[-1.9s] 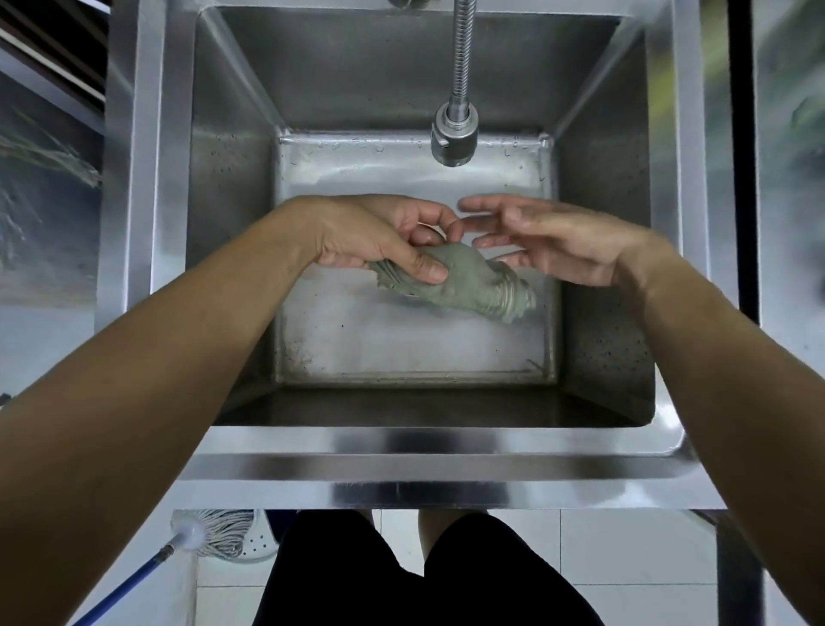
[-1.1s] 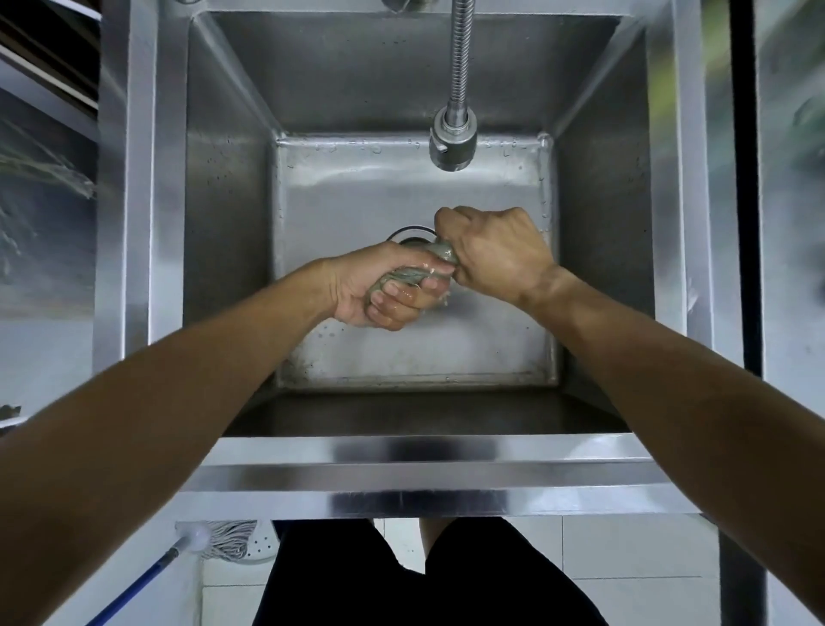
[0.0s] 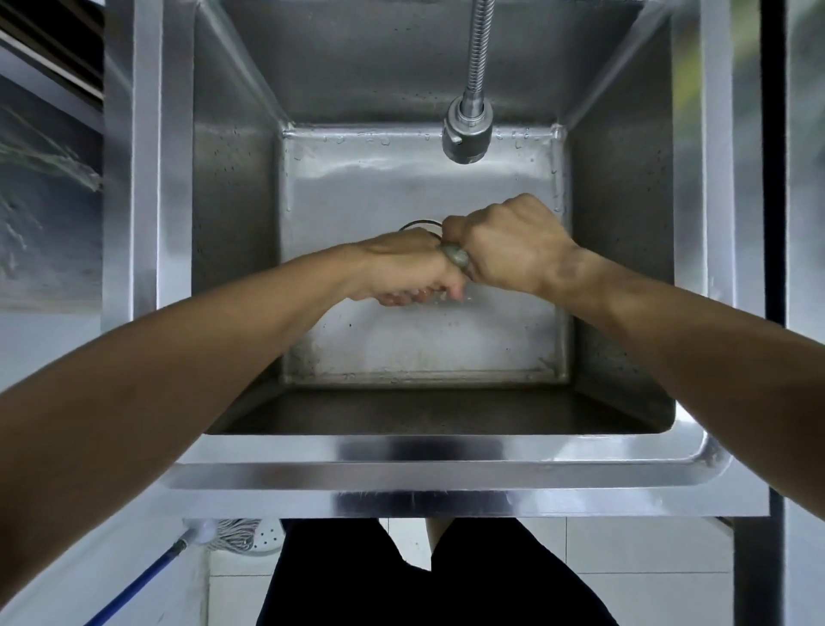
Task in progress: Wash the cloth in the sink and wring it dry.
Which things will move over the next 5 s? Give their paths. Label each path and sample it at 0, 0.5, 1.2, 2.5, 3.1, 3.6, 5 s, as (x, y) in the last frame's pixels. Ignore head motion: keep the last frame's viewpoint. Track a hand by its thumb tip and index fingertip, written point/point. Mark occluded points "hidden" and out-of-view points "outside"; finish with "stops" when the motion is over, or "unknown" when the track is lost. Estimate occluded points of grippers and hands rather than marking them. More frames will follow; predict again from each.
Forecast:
gray-green cloth: (454, 256) (442, 263) (449, 262) (446, 246) (452, 255) (451, 249) (438, 249)
left hand: (461, 295)/(435, 277) (441, 291)/(438, 291) (440, 268)/(427, 263) (432, 254)/(419, 247) (462, 291)/(434, 280) (468, 284)/(437, 276) (434, 269)/(403, 243)
right hand: (454, 243)/(455, 232) (449, 282)/(451, 245) (454, 270)/(462, 269) (442, 273)/(465, 272) (448, 257)/(451, 238) (455, 252)/(464, 243) (462, 237)/(457, 266)

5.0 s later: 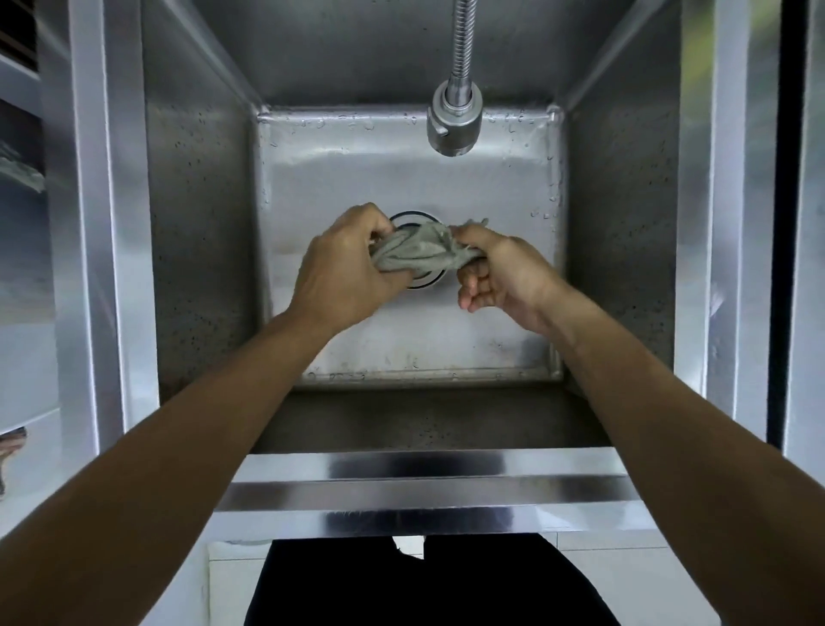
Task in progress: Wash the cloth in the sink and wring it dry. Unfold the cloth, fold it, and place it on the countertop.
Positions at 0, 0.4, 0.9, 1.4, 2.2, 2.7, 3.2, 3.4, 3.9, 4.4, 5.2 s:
gray-green cloth: (424, 248) (437, 261) (433, 258) (401, 239) (450, 245) outside outside outside outside outside outside
left hand: (421, 270)/(387, 243) (425, 255)/(428, 257) (420, 241)/(428, 239) (330, 198)/(338, 197) (336, 101)/(345, 109) unknown
right hand: (450, 235)/(445, 265) (450, 239)/(450, 239) (450, 258)/(463, 222) (472, 268)/(500, 265) (672, 223)/(656, 175) outside outside outside outside outside outside

